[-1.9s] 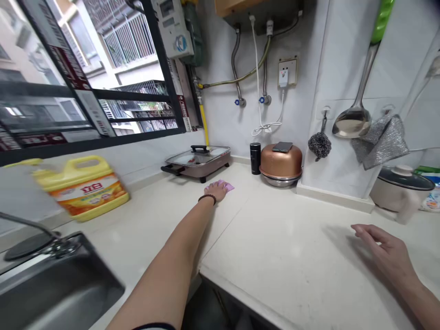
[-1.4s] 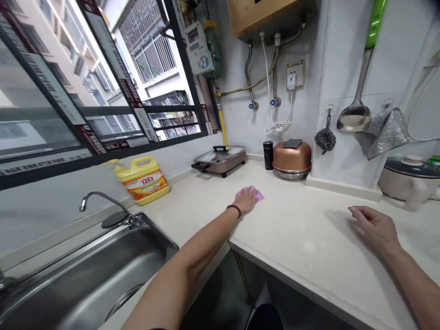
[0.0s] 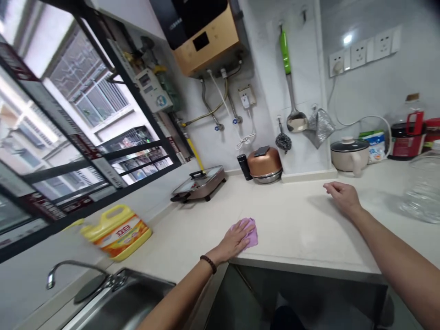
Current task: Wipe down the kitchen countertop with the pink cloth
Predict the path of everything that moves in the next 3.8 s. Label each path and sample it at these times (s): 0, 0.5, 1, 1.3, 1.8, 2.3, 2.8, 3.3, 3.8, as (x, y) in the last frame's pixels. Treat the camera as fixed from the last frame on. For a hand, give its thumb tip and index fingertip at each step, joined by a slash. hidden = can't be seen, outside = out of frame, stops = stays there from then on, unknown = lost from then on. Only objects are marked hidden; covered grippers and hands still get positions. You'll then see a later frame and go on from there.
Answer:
pink cloth: (249, 233) (350, 236) (329, 190) (313, 189) (328, 217) (304, 223) (354, 200) (350, 176) (355, 194)
left hand: (250, 239)/(255, 226) (356, 247)/(361, 234) (335, 193)/(333, 187) (315, 192)/(314, 187) (325, 214)/(325, 197) (284, 189)/(281, 181) (292, 190)/(288, 181) (297, 191)/(298, 184) (294, 191)/(294, 185)
right hand: (325, 185)/(326, 190) (343, 173)/(339, 179) (334, 177)/(334, 185) (333, 179)/(334, 188) (329, 184)/(330, 189) (304, 220)/(304, 214) (356, 201)/(347, 198) (343, 177)/(345, 173) (356, 197)/(352, 190)

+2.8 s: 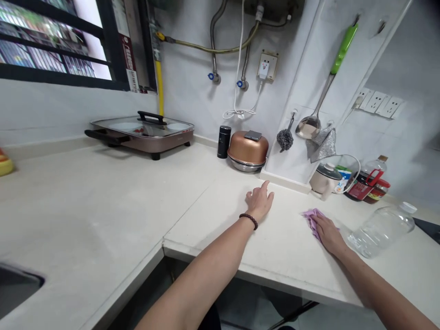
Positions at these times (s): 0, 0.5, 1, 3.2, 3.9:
pink cloth: (313, 221) (314, 199) (316, 216) hidden (302, 216)
left hand: (271, 193)/(269, 183) (276, 197)/(277, 189) (272, 195)/(273, 189) (267, 189)/(266, 183) (265, 189)/(264, 182)
right hand: (316, 223)/(308, 217) (310, 197)/(311, 194) (316, 219)/(313, 211) unknown

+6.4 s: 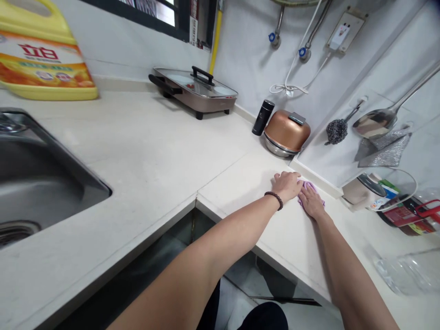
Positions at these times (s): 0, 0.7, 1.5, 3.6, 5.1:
pink cloth: (309, 190) (281, 232) (296, 188) hidden (341, 216)
left hand: (300, 181)/(301, 178) (299, 177)/(300, 174) (288, 164)/(290, 156) (295, 178)/(301, 172) (298, 181)/(304, 176)
right hand: (300, 192)/(299, 186) (280, 252)/(270, 233) (278, 192)/(278, 182) unknown

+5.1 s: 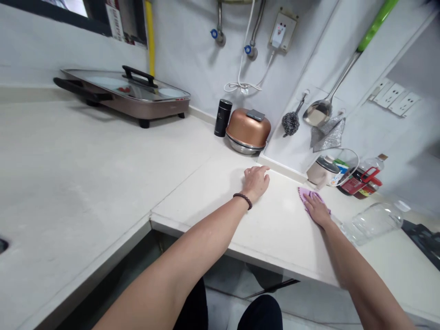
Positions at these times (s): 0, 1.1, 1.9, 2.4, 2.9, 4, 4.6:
pink cloth: (309, 198) (366, 245) (359, 231) (363, 250) (311, 231) (267, 209) (269, 219)
left hand: (266, 175)/(270, 170) (265, 174)/(268, 170) (262, 174)/(264, 169) (265, 174)/(267, 169) (260, 173)/(262, 168) (261, 174)/(264, 170) (277, 193)/(274, 192)
right hand: (300, 206)/(299, 196) (351, 242)/(347, 237) (351, 233)/(347, 224) (356, 249)/(353, 239) (310, 240)/(304, 226) (254, 213)/(253, 198) (310, 206)/(300, 211)

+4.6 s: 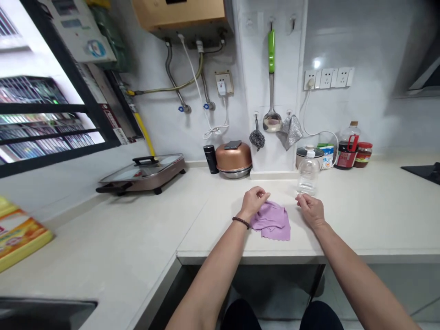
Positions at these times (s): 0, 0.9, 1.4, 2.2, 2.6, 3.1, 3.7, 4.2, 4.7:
pink cloth: (272, 221) (269, 213) (279, 209) (276, 212) (267, 213) (264, 181) (274, 204) (273, 205) (280, 205)
left hand: (270, 196)/(267, 197) (263, 186)/(260, 188) (270, 195)/(265, 193) (252, 183)/(253, 181) (264, 188)/(264, 179) (258, 186)/(259, 185) (264, 203)/(261, 199) (261, 204)/(261, 197) (274, 203)/(280, 199)
right hand: (299, 194)/(296, 202) (277, 213)/(275, 201) (297, 190)/(295, 189) (279, 200)/(279, 200) (259, 190)/(259, 190) (274, 175)/(275, 173) (283, 192)/(283, 185) (286, 203)/(281, 198) (286, 194)/(284, 193)

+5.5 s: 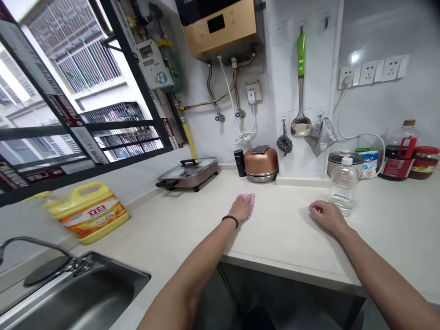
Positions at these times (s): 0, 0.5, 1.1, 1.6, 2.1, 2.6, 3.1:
pink cloth: (248, 204) (282, 195) (242, 188) (240, 203) (223, 228) (245, 218) (303, 220)
left hand: (251, 204)/(252, 197) (286, 195)/(287, 189) (244, 186)/(245, 182) (241, 202)/(243, 195) (226, 228)/(229, 217) (250, 218)/(251, 208) (312, 219)/(311, 208)

